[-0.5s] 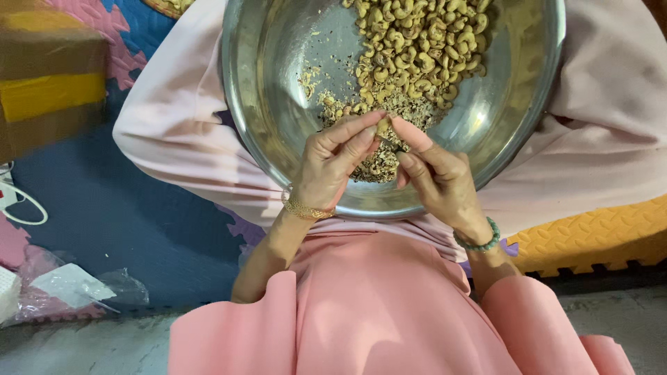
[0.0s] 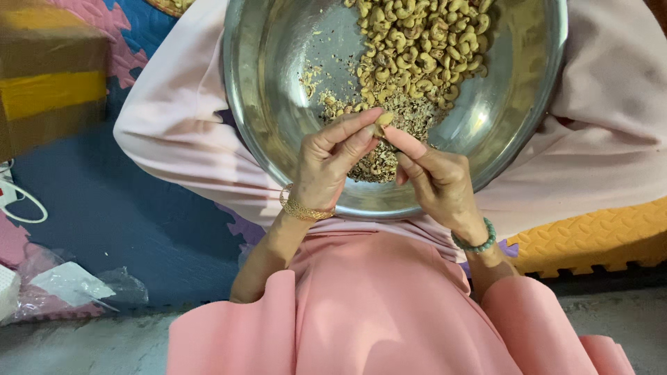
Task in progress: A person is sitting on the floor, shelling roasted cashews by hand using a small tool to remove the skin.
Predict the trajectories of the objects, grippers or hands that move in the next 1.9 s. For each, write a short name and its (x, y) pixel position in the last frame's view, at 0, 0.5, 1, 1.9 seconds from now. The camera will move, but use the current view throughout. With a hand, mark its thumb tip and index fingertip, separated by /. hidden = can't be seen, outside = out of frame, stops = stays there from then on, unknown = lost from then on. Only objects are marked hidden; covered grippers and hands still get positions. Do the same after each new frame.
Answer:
right hand: (402, 157)/(390, 130) (406, 157)/(402, 121) (402, 157)/(394, 130) (401, 153)/(387, 132)

